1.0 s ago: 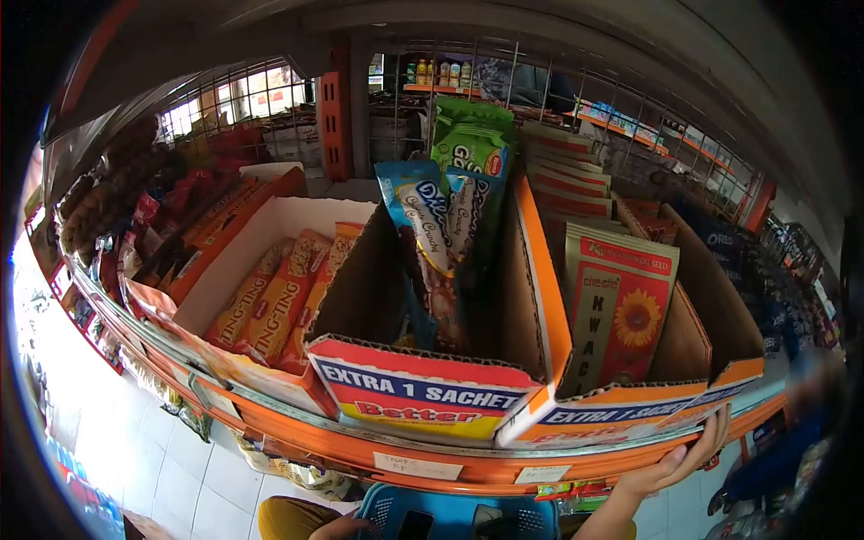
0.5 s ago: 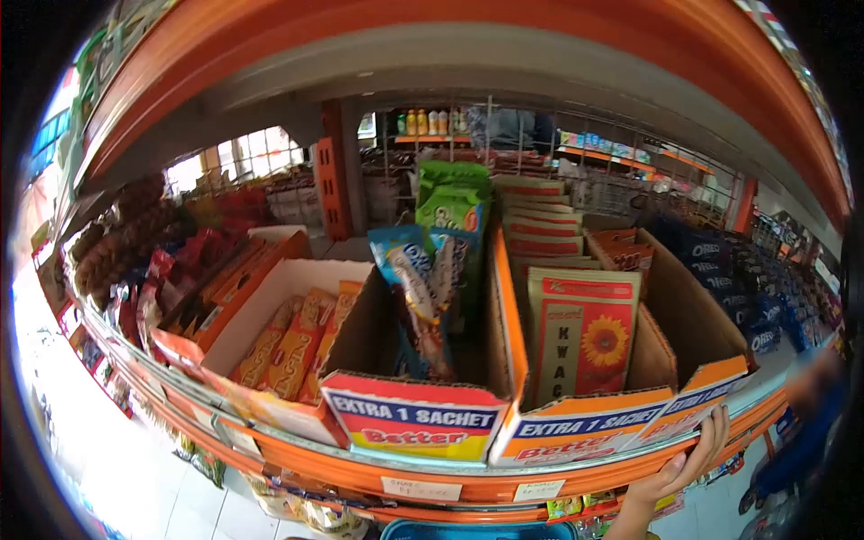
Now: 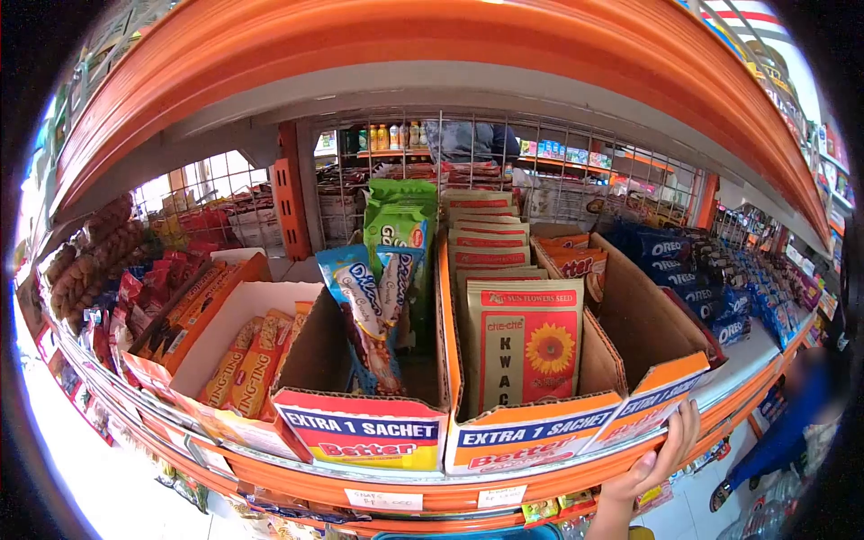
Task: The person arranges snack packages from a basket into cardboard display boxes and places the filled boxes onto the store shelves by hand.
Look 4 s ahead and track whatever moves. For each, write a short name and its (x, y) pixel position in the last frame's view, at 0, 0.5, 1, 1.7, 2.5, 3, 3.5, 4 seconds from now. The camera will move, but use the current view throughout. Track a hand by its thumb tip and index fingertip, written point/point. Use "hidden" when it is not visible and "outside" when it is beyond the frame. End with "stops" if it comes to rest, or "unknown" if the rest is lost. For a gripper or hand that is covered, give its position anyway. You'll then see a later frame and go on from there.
orange-yellow cardboard display box with white interior: (250, 367) (250, 367) (250, 367) (250, 367) (152, 414) outside outside outside
bunch of orange Ting-Ting snack packs: (259, 362) (259, 362) (259, 362) (259, 362) outside outside outside outside
left hand: (383, 525)/(394, 522) outside outside outside outside outside outside outside
right hand: (648, 451)/(672, 410) (653, 451)/(674, 404) (658, 451)/(679, 401) outside (154, 514)/(142, 501) outside outside outside

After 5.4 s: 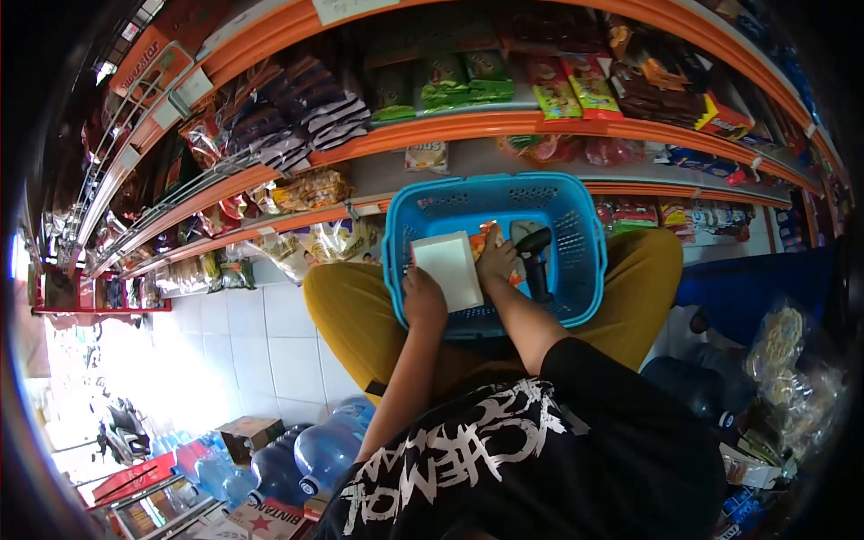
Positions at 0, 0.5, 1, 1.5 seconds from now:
orange-yellow cardboard display box with white interior: (447, 271) (450, 272) (402, 254) (402, 254)
bunch of orange Ting-Ting snack packs: (489, 246) (485, 242) (491, 252) (438, 247)
left hand: (428, 290)/(414, 270) (438, 300)/(431, 280) (481, 245)/(471, 233) (469, 251)/(462, 235)
right hand: (472, 260)/(497, 226) (490, 253)/(497, 224) (488, 247)/(502, 211) (531, 234)/(544, 225)

